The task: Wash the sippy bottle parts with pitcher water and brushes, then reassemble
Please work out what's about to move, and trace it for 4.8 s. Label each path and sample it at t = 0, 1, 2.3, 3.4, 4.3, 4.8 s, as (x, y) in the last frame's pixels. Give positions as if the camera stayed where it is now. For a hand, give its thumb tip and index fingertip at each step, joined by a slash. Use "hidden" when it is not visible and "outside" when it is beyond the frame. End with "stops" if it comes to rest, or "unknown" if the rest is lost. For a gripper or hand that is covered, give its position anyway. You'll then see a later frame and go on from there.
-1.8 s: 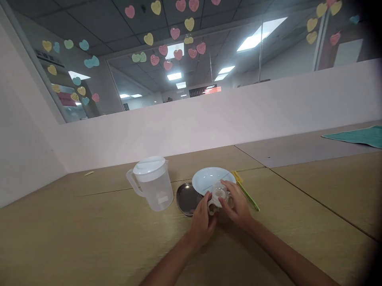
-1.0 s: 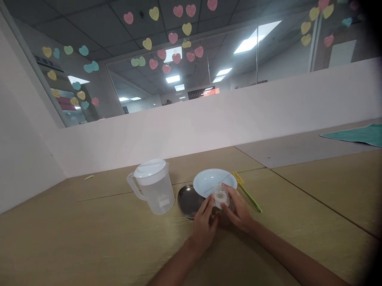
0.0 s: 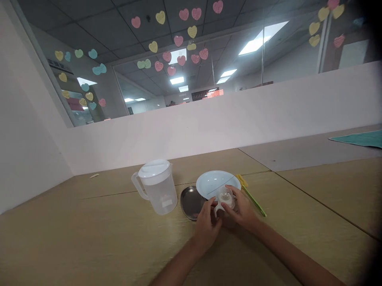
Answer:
clear dome bottle cap: (225, 195) (224, 197) (244, 183) (220, 187) stops
left hand: (220, 216)/(217, 199) (231, 225)/(212, 222) (228, 221)/(211, 220) (228, 221)/(211, 221) (227, 218)/(210, 218) (226, 217)/(209, 216)
right hand: (224, 203)/(226, 187) (220, 204)/(223, 190) (238, 188)/(246, 175) (223, 201)/(222, 196) (222, 202)/(222, 201) (220, 203)/(220, 198)

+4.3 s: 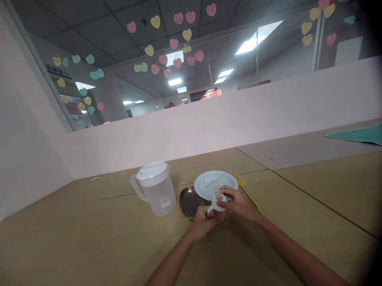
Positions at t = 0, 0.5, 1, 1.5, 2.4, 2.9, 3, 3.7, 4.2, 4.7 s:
white screw collar ring: (219, 200) (219, 200) (219, 200) (217, 202) (220, 200) (230, 187) (234, 182) (245, 177) (243, 178) (233, 185)
clear nipple with weighted straw: (218, 195) (218, 196) (219, 195) (217, 196) (220, 196) (231, 184) (240, 180) (251, 177) (250, 179) (234, 184)
left hand: (224, 217)/(208, 218) (223, 217)/(207, 216) (224, 218)/(208, 216) (220, 219)/(203, 217) (220, 217)/(211, 216) (220, 214)/(214, 208) (221, 215)/(214, 207) (219, 214)/(214, 210) stops
right hand: (219, 202)/(219, 200) (217, 203)/(217, 198) (217, 205)/(218, 200) (226, 195)/(220, 183) (218, 208)/(215, 193) (227, 192)/(226, 179) (233, 185)/(232, 174) (245, 176)/(246, 172) (243, 177)/(245, 172) (228, 187)/(230, 178)

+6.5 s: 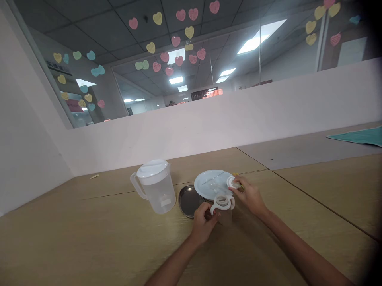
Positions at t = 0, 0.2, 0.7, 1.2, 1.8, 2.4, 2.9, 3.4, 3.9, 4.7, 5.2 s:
white screw collar ring: (233, 183) (234, 182) (236, 182) (234, 184) (230, 189) (223, 191) (214, 193) stops
clear nipple with weighted straw: (236, 185) (238, 186) hidden hidden hidden hidden (222, 191) stops
translucent pitcher with white lid: (156, 187) (156, 187) (156, 187) (156, 187) (155, 186) (156, 185) (163, 179) (173, 179) (177, 178) (186, 182) (178, 179)
left hand: (220, 212)/(215, 216) (220, 213)/(215, 217) (220, 213)/(215, 217) (220, 212)/(216, 213) (167, 188)/(141, 191) (170, 189)/(143, 189) (173, 191)/(149, 184) (176, 195)/(168, 184) (178, 194)/(163, 182) (185, 201)/(168, 189) (183, 197)/(160, 188)
right hand: (231, 187)/(234, 183) (233, 185)/(236, 184) (238, 188)/(226, 181) (232, 186)/(232, 176) (227, 190)/(227, 182) (230, 189)/(226, 188) (231, 190)/(226, 191) (228, 197)/(226, 196) (229, 198)/(234, 205) stops

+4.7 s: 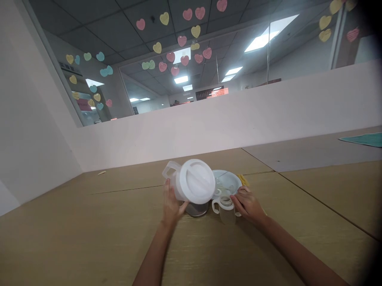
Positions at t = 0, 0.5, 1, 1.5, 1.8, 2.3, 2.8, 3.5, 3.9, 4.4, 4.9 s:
clear nipple with weighted straw: (226, 191) (226, 191) (226, 191) (226, 191) (226, 191) (226, 188) (217, 167) (209, 160) (194, 180) (196, 196) (196, 196)
translucent pitcher with white lid: (190, 181) (182, 178) (162, 180) (164, 180) (161, 183) stops
yellow sponge brush with green handle: (244, 181) (244, 181) (244, 181) (244, 181) (248, 187) (246, 190) (242, 172) (232, 181) (237, 174) stops
left hand: (188, 199)/(172, 187) (186, 196)/(164, 185) (176, 192)/(157, 183) (176, 191)/(151, 185) (199, 189)/(200, 181) (222, 187)/(224, 187) (215, 171)/(216, 169) (210, 160)/(212, 159) (192, 182)/(194, 183) (195, 186)/(194, 184) (217, 187)/(217, 189)
right hand: (232, 198)/(237, 206) (232, 198)/(237, 206) (232, 197)/(237, 206) (240, 186)/(240, 192) (246, 189)/(249, 190) (247, 194)/(246, 195) (246, 183)/(243, 173) (242, 188)/(238, 183) (246, 183)/(244, 181) (245, 184)/(243, 182) (245, 184)/(244, 184)

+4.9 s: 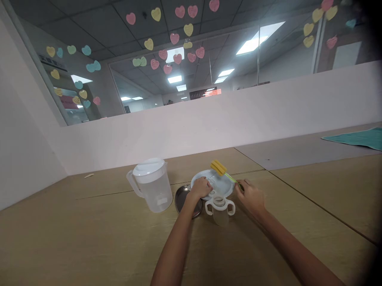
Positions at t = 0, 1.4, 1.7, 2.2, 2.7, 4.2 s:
clear dome bottle cap: (210, 185) (200, 170) (200, 178) (188, 180) hidden hidden
yellow sponge brush with green handle: (229, 176) (224, 181) (223, 184) (220, 182) (224, 178) (229, 178)
left hand: (210, 188)/(211, 189) (202, 181)/(206, 154) (205, 187)/(207, 162) (187, 184)/(188, 173) (189, 185)/(190, 179) (185, 203)/(188, 198)
right hand: (238, 183)/(237, 184) (236, 188)/(229, 182) (238, 189)/(228, 182) (235, 188)/(230, 183) (236, 185)/(232, 181) (241, 184)/(241, 183)

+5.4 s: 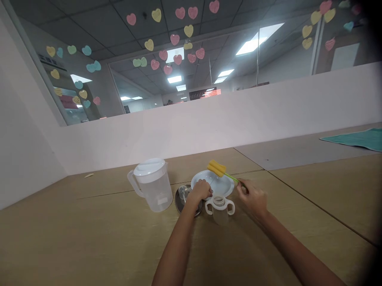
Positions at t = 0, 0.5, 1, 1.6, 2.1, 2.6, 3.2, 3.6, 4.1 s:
clear sippy bottle with white handles: (220, 209) (220, 209) (220, 209) (220, 209) (222, 212) (200, 168) (195, 173) (207, 176) (201, 173)
white screw collar ring: hidden (197, 172) (187, 202) stops
yellow sponge brush with green handle: (229, 176) (228, 176) (227, 178) (226, 179) (227, 177) (231, 168) (222, 176) (226, 180) (245, 171)
right hand: (240, 183)/(238, 180) (240, 184)/(237, 181) (240, 185)/(237, 182) (239, 185)/(236, 182) (239, 185)/(237, 181) (240, 184)/(235, 174) (245, 184)/(231, 176) (244, 186)/(232, 179) (261, 182)/(258, 178)

